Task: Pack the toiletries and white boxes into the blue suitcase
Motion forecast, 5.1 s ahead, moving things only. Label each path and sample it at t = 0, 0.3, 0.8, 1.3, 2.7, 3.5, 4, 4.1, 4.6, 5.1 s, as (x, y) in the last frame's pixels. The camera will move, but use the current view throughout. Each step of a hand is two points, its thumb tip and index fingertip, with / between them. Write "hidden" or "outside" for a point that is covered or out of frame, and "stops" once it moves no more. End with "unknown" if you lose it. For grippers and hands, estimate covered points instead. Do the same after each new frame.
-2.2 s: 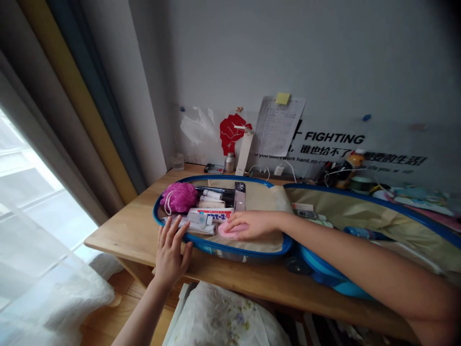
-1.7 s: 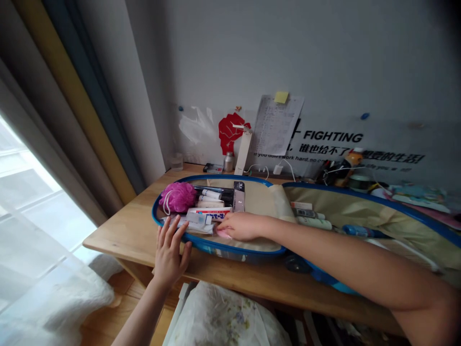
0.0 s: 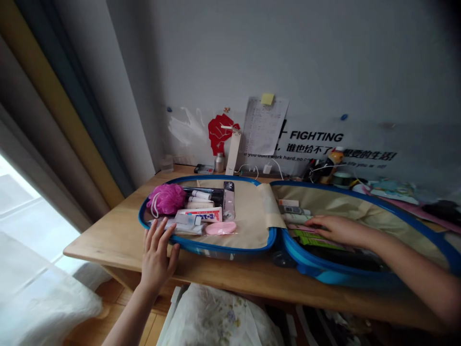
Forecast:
pink and green sachet: (306, 228) (304, 227) (263, 197) (221, 222) (229, 220) stops
green and pink sachet: (310, 235) (310, 235) (310, 235) (310, 235) (310, 235) (308, 230) (261, 198) (242, 207) (216, 221) (218, 223)
right hand: (315, 228)/(303, 228) (313, 227)/(304, 229) (272, 199)/(263, 195) (228, 221)/(224, 221) (317, 230)/(308, 228) (313, 227)/(314, 229) (265, 202)/(256, 195) (247, 211)/(237, 206) (224, 221)/(215, 220) (228, 221)/(217, 223)

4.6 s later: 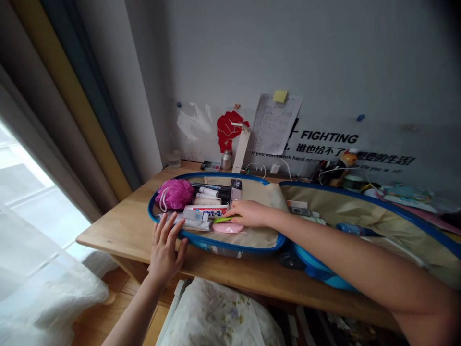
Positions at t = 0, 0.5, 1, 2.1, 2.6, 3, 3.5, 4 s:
green and pink sachet: (330, 246) (330, 246) (330, 246) (317, 207) (238, 216) (228, 220) stops
right hand: (232, 219)/(222, 218) (235, 219)/(224, 220) (287, 199)/(284, 201) (324, 210)/(318, 208) (244, 216)/(234, 212) (232, 220)/(226, 220) (233, 219)/(223, 218) (234, 221)/(225, 222)

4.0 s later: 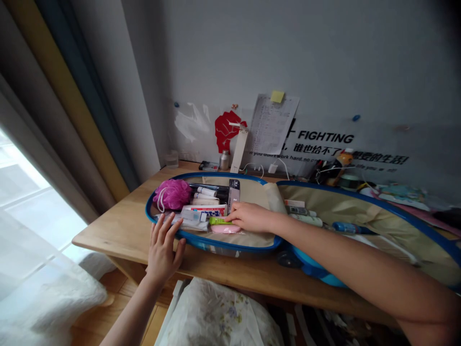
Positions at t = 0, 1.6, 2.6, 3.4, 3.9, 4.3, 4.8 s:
long white box: hidden (331, 239) (326, 190) (202, 177) stops
right hand: (232, 221)/(223, 222) (351, 249)/(329, 237) (338, 194)/(329, 183) (209, 183)/(208, 172) (217, 177)/(214, 162) (306, 216)/(304, 217) (348, 271)/(334, 257)

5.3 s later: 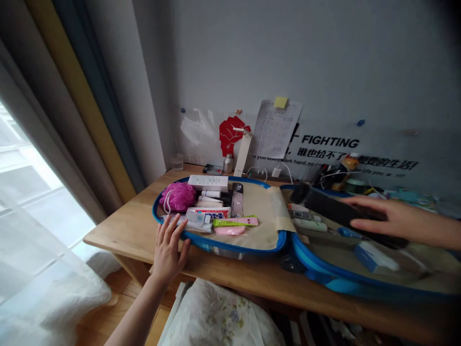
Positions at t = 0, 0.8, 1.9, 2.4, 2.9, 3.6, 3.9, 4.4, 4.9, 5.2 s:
black cylindrical bottle: (346, 215) (201, 222) (206, 228) stops
white bottle with green label: (310, 225) hidden (308, 224) (306, 225) (309, 224) (247, 196) (212, 212) stops
left hand: (185, 237)/(186, 220) (199, 231)/(197, 208) (191, 230)/(197, 214) stops
right hand: (333, 215)/(321, 202) (201, 231)/(200, 214) (317, 225)/(311, 222) (316, 233)/(312, 226) (314, 227)/(314, 221) (254, 200)/(251, 197) (219, 216)/(219, 210) (219, 220)/(217, 208) (226, 200)/(224, 194) (283, 190)/(286, 193)

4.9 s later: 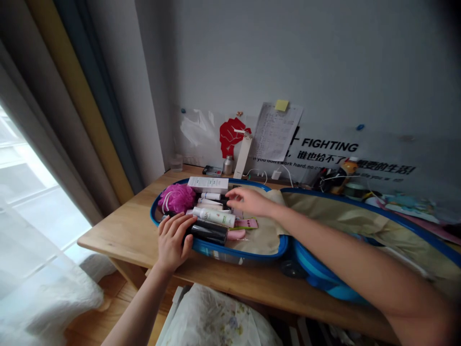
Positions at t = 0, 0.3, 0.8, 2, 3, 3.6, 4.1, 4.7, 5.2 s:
white bottle with green label: (212, 217) (212, 217) (212, 217) (212, 217) (206, 215) (201, 212) (200, 213) (201, 212) (197, 211)
clear bottle with white cap: (309, 224) (309, 224) (303, 222) (206, 203) stops
right hand: (226, 203)/(224, 197) (284, 193)/(287, 196) (301, 217)/(307, 218) (212, 207)/(212, 200) (228, 221)/(220, 213) (218, 217)/(212, 204) (219, 215)/(206, 206) (218, 225)/(201, 210) (206, 217)/(190, 210)

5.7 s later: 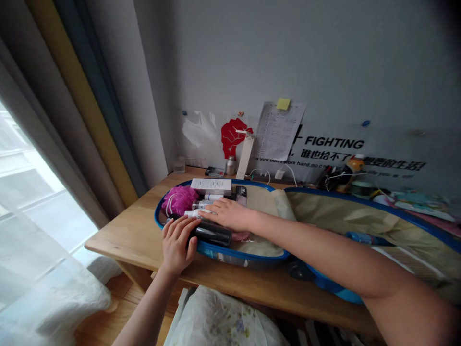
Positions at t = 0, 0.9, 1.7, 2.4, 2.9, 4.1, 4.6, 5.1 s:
small white and orange box: hidden hidden (309, 226) (285, 191) (240, 202) (237, 208) stops
right hand: (212, 218)/(199, 214) (228, 204)/(212, 193) (319, 229)/(311, 226) (293, 189)/(285, 186) (249, 198)/(243, 198) (239, 194)/(242, 194) (329, 198)/(332, 200) unknown

